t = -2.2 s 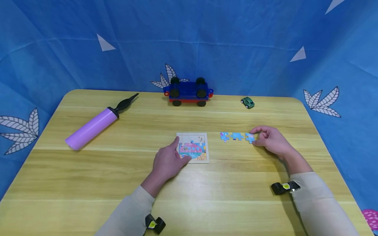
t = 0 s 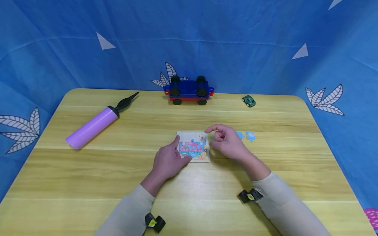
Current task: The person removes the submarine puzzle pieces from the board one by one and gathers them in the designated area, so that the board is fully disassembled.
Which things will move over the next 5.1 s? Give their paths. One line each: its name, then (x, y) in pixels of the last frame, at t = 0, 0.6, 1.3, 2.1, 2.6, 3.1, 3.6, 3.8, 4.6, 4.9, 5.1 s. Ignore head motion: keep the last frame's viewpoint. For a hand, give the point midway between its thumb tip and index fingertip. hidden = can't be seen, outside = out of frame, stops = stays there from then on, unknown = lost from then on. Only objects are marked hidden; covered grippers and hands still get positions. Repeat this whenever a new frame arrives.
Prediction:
right hand: (209, 138) (195, 142) (189, 146) stops

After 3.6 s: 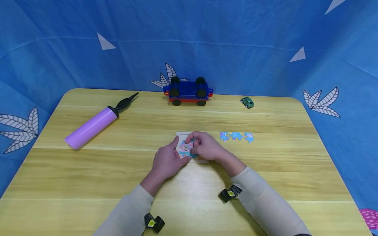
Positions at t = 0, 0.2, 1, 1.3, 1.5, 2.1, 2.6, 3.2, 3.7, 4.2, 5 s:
pink and blue puzzle piece: (186, 146) (187, 145) (185, 145) (186, 145) (186, 145) (188, 144) (199, 147) (215, 150) (226, 148) stops
right hand: (190, 147) (189, 147) (188, 145) (188, 145) (188, 145) (191, 144) (202, 148) (217, 151) (227, 148) stops

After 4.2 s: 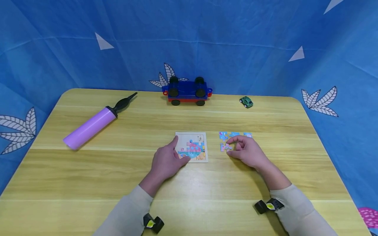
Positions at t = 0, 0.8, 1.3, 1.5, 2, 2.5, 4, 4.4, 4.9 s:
right hand: (227, 148) (226, 147) (213, 151) (207, 151) (196, 149) (193, 147) stops

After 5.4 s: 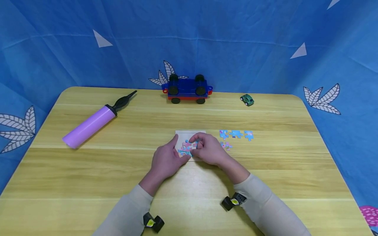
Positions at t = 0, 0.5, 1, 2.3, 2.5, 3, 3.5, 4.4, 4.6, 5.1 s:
pink puzzle piece: (188, 145) (188, 145) (190, 143) (231, 147) (234, 147) (238, 147) (239, 146) hidden hidden (238, 147)
right hand: (192, 147) (191, 147) (194, 145) (234, 148) (237, 147) (241, 147) (241, 146) (220, 147) (211, 147) (199, 146)

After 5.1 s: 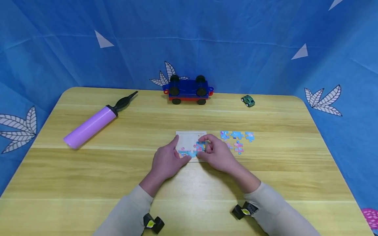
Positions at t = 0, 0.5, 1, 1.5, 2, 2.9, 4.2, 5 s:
blue and pink puzzle piece: (200, 146) (200, 146) (200, 146) (200, 145) (200, 146) (197, 149) (213, 166) (248, 160)
right hand: (199, 147) (199, 148) (199, 148) (199, 148) (200, 148) (199, 150) (216, 167) (249, 161)

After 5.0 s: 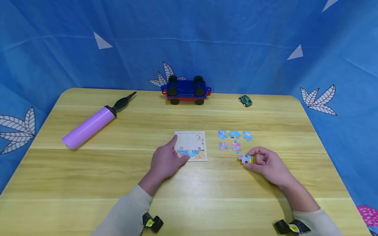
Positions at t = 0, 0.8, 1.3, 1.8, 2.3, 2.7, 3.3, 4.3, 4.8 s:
blue and pink puzzle piece: (245, 159) (249, 147) stops
right hand: (247, 160) (251, 147) (250, 147) (250, 146) (250, 147) (251, 146) (241, 148) (200, 147) (189, 149)

